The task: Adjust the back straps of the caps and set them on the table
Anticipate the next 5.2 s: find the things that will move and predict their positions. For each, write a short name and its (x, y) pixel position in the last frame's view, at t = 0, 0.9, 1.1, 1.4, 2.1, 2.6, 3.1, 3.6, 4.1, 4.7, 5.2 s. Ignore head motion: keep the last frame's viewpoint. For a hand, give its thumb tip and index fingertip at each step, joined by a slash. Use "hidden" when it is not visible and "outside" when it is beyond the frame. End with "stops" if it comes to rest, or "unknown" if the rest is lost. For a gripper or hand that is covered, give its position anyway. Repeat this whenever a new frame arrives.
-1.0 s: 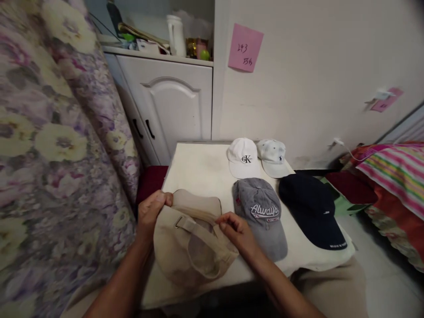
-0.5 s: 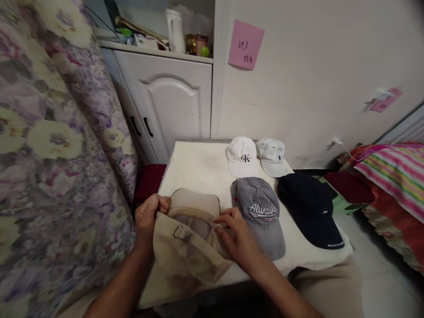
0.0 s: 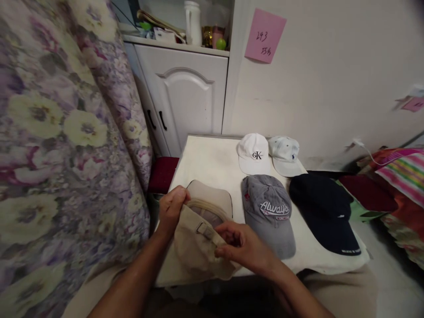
beige baseball cap: (202, 233) (216, 234) (219, 234) (222, 232) (226, 231) (222, 233) stops
right hand: (212, 251)/(211, 239) (234, 234)/(231, 234) (238, 233)/(235, 236) (241, 228)/(236, 232) (250, 221)/(247, 233) (250, 218)/(251, 233) (251, 219)/(249, 225) (241, 225)/(241, 219) (239, 223)/(244, 227) (237, 230)/(241, 224) (240, 228)/(240, 218)

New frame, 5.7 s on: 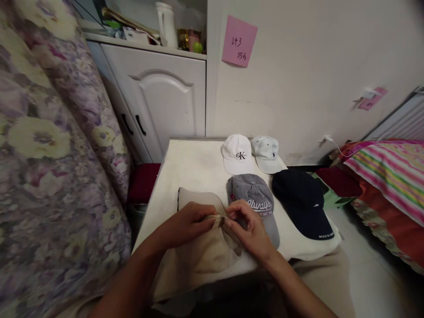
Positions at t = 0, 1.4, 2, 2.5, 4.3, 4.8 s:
beige baseball cap: (205, 238) (201, 246) (200, 244) (195, 244) (199, 225) (190, 225)
left hand: (218, 220)/(207, 231) (223, 230)/(218, 238) (220, 232)/(210, 241) (200, 223)/(197, 231) (178, 190)/(183, 184) unknown
right hand: (228, 221)/(229, 219) (234, 221)/(234, 241) (225, 228)/(227, 234) (242, 223)/(240, 225) (224, 192)/(218, 193) (217, 254)/(212, 243)

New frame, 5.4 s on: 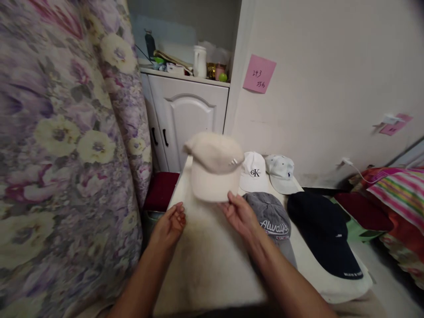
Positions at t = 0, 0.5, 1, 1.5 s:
beige baseball cap: (214, 165) (212, 169) (213, 170) (208, 180)
left hand: (179, 208)/(180, 204) (188, 210)/(186, 209) stops
right hand: (226, 193)/(228, 189) (222, 182)/(220, 182) (217, 184)/(220, 183) (224, 199)/(227, 197)

